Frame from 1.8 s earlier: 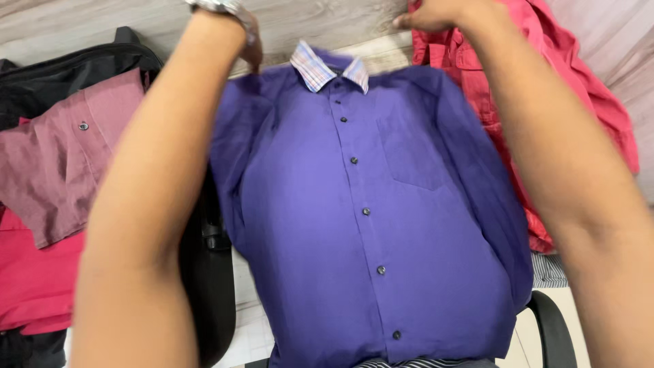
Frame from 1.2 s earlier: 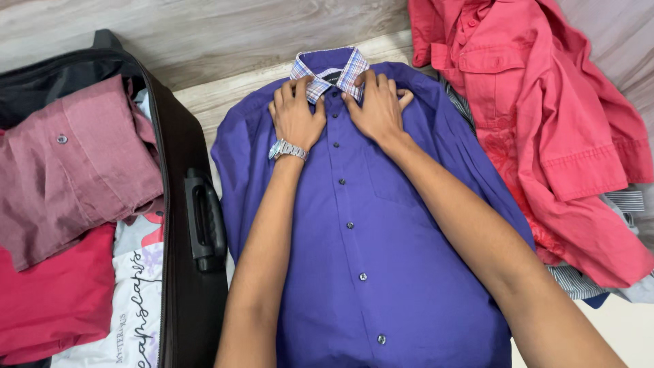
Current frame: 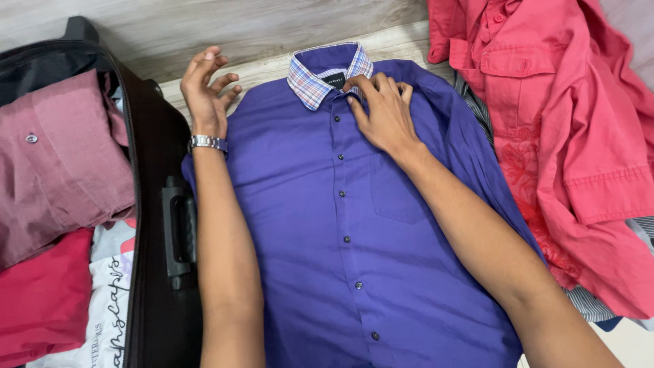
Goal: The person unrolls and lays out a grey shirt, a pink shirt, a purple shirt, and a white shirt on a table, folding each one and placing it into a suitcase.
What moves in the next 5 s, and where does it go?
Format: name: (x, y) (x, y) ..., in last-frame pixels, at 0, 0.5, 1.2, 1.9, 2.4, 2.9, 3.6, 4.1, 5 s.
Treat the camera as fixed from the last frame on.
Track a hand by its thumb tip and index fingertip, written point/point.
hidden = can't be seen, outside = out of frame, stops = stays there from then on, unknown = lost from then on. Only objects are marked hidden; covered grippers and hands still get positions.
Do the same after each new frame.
purple shirt with plaid collar: (358, 215) (359, 214) (363, 213) (363, 211) (363, 212) (359, 212) (360, 211) (359, 196) (357, 199)
left hand: (211, 58)/(219, 52) (294, 77)/(296, 64) (337, 93)/(334, 87) (348, 95)/(343, 78) (351, 91)/(345, 88) (351, 95)/(344, 91) (314, 77)/(309, 81) (331, 100)/(332, 77) (341, 96)/(335, 92)
right hand: (351, 101)/(348, 87) (354, 101)/(352, 91) (348, 104)/(359, 99) (357, 92)/(362, 88) (359, 92)/(362, 89) (359, 95)/(364, 97) (381, 69)/(384, 73) (363, 37)/(371, 37) (352, 90)/(356, 83)

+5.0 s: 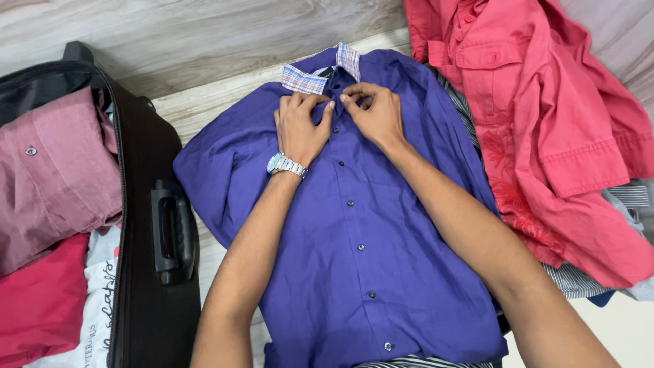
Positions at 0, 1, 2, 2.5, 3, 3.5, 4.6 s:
purple shirt with plaid collar: (354, 202) (355, 203) (357, 196) (357, 193) (356, 192) (355, 193) (351, 185)
left hand: (332, 106)/(327, 102) (329, 105)/(326, 97) (338, 116)/(333, 114) (333, 115)/(332, 110) (335, 113)/(332, 111) (333, 113)/(331, 111) (342, 136)/(337, 103)
right hand: (343, 99)/(346, 93) (346, 96)/(352, 98) (345, 63)/(355, 60) (334, 112)/(348, 109) (343, 107)/(348, 103) (343, 108)/(350, 107) (350, 80)/(356, 77)

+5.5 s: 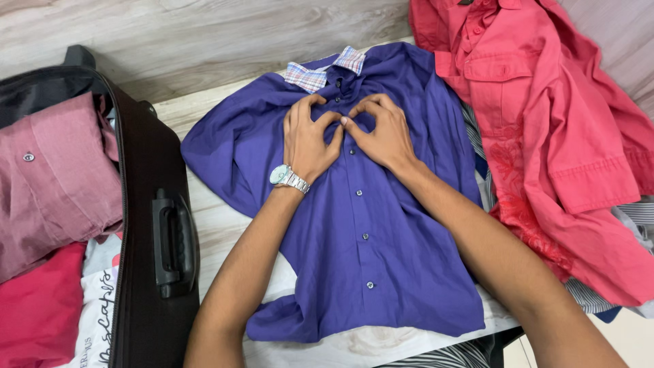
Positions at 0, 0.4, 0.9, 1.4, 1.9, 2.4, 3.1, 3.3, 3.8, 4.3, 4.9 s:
purple shirt with plaid collar: (356, 188) (354, 187) (354, 189) (354, 187) (356, 187) (354, 180) (351, 173) stops
left hand: (341, 128)/(337, 119) (341, 128)/(335, 123) (343, 127)/(337, 128) (347, 127)/(346, 122) (349, 124)/(347, 118) (326, 112)/(319, 93) (344, 124)/(337, 124) (345, 127)/(335, 127) (344, 122)/(336, 118) (343, 126)/(339, 122) (342, 128)/(339, 123)
right hand: (344, 123)/(352, 116) (349, 122)/(351, 118) (354, 121)/(358, 121) (357, 121)/(364, 123) (358, 116)/(364, 117) (374, 92)/(376, 92) (343, 124)/(356, 124) (346, 127)/(361, 128) (354, 127)/(354, 120) stops

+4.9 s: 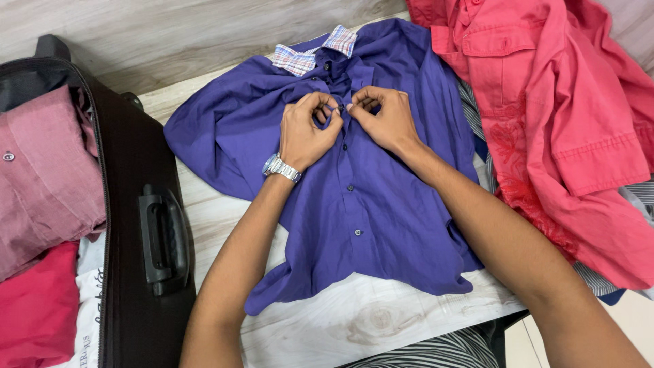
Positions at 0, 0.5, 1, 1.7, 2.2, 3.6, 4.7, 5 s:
purple shirt with plaid collar: (342, 162) (343, 162) (349, 159) (341, 152) (342, 149) (344, 144) stops
left hand: (337, 113)/(333, 108) (326, 107)/(318, 104) (360, 126)/(359, 114) (335, 103)/(331, 103) (342, 107)/(336, 112) (344, 122)/(349, 105) (346, 109)/(341, 105) (348, 111)/(346, 104)
right hand: (350, 108)/(354, 104) (354, 105)/(358, 103) (374, 71)/(377, 67) (344, 107)/(352, 106) (350, 103)/(354, 99) (383, 66)/(385, 68) (357, 105)/(361, 100) (359, 104)/(358, 101)

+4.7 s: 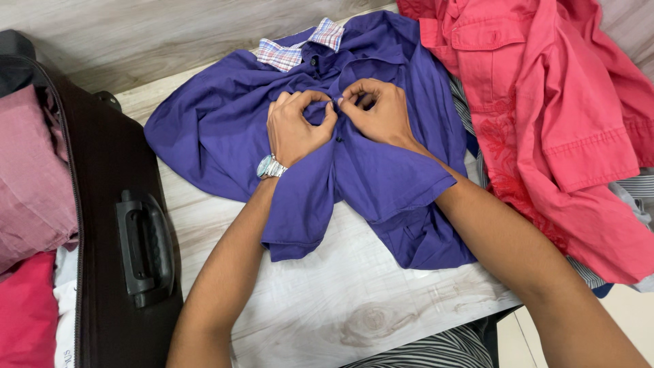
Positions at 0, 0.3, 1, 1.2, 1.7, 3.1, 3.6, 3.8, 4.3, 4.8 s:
left hand: (331, 106)/(326, 103) (334, 109)/(331, 102) (330, 105)/(324, 77) (346, 125)/(336, 116) (334, 108)/(324, 102) (326, 112)/(326, 110) (330, 114)/(331, 112) (329, 113)/(331, 109) (330, 116)/(333, 106) (326, 130)/(326, 125)
right hand: (343, 102)/(347, 97) (344, 101)/(344, 98) (367, 66)/(369, 62) (362, 65)/(369, 61) (335, 100)/(340, 95) (338, 106)/(331, 104) (341, 107)/(330, 114) (342, 105)/(331, 113) (341, 106)/(334, 108) (376, 53)/(371, 59)

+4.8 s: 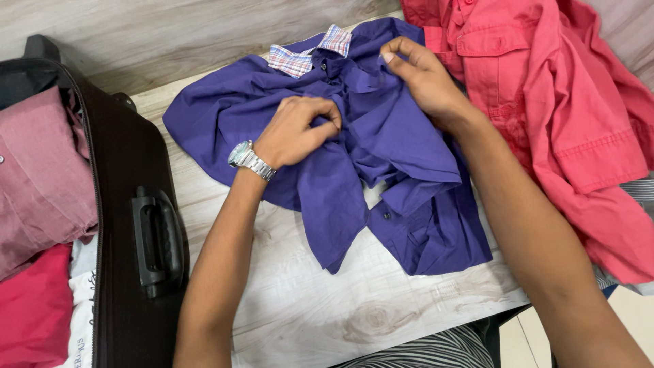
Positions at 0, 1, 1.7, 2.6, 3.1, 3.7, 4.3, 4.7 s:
purple shirt with plaid collar: (339, 145) (350, 204) (350, 204) (362, 219) (359, 209) (344, 184) (348, 207) (355, 210)
left hand: (334, 130)/(333, 126) (333, 125)/(332, 106) (296, 101)/(269, 80) (336, 106)/(332, 87) (317, 77)/(326, 55) (270, 40)/(274, 19) (292, 58)/(311, 42) (285, 69)/(288, 73)
right hand: (385, 56)/(380, 62) (351, 111)/(353, 91) (366, 95)/(384, 65) (369, 94)/(356, 90) (342, 129)/(326, 95) (378, 52)/(377, 70) (384, 134)/(336, 145) (403, 155)/(349, 165)

